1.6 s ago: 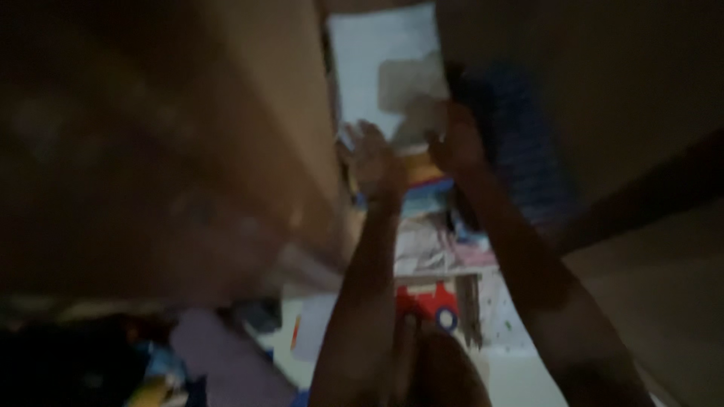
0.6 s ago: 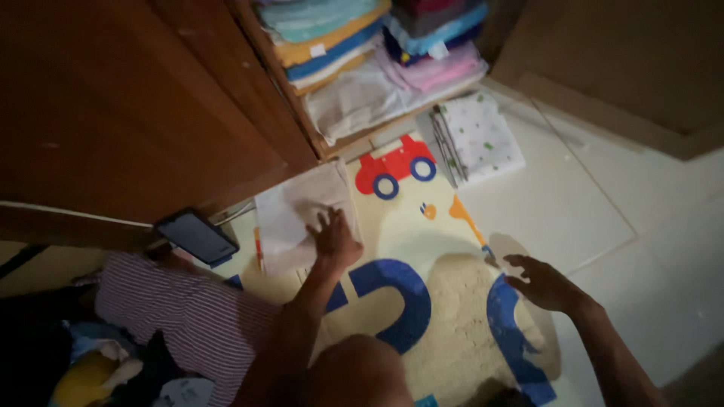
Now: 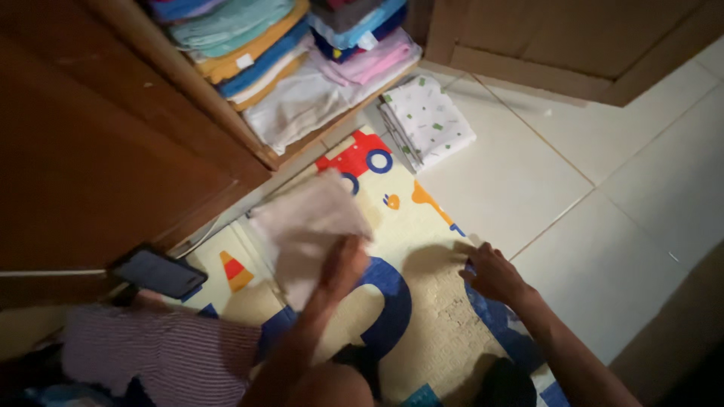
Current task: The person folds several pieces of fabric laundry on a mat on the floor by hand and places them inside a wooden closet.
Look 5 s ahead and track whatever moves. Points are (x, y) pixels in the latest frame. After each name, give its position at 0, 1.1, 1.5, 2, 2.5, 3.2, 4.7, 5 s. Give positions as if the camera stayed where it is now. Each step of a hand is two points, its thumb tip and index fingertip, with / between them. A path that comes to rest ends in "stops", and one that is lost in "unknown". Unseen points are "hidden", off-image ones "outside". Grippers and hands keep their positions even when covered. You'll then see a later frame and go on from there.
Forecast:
pale pink cloth: (310, 235) (391, 258) (447, 196) (440, 234) (424, 234) (432, 235) (428, 245) (429, 247)
left hand: (360, 254)/(362, 244) (398, 217)/(401, 207) (326, 221)/(332, 219) (431, 263)/(435, 227) (420, 254)/(411, 218) (351, 289)/(351, 269) (382, 208)/(376, 179) (358, 189)/(354, 183)
right hand: (461, 276)/(456, 250) (422, 206)/(430, 207) (566, 230)/(561, 231) (437, 266)/(438, 233) (490, 227)/(504, 200) (497, 302)/(488, 278) (481, 225)/(495, 199) (522, 213)/(525, 209)

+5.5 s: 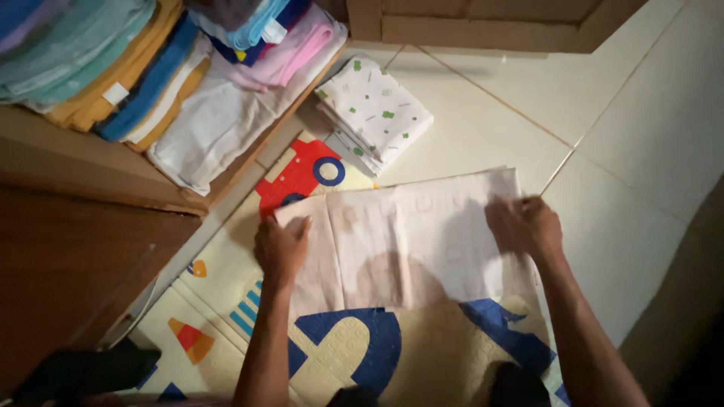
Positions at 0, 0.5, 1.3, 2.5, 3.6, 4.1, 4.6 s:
pale pink cloth: (403, 245) (399, 242) (394, 243) (330, 247) stops
left hand: (307, 220)/(279, 216) (301, 232)/(283, 231) (300, 226)/(268, 207) (277, 229)/(273, 223) (316, 242)/(298, 215) (335, 212)/(316, 184) (341, 214)/(314, 183)
right hand: (509, 207)/(524, 208) (507, 212)/(519, 222) (500, 236)/(523, 221) (275, 301)/(276, 273) (362, 256)/(370, 219) (364, 190)/(365, 194) (361, 201)/(359, 177)

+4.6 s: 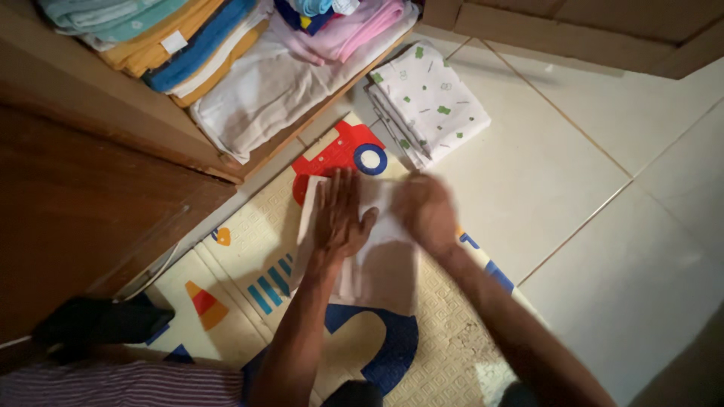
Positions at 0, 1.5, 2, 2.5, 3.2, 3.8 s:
pale pink cloth: (362, 242) (394, 234) (397, 234) (397, 233) (397, 209) outside
left hand: (376, 209)/(353, 172) (405, 267)/(402, 245) (359, 244)/(342, 216) (355, 291)/(364, 269) (347, 207)/(336, 178) outside
right hand: (400, 198)/(401, 173) (422, 276)/(419, 244) (458, 231)/(466, 195) (468, 261)/(445, 247) (454, 200)/(443, 155) outside

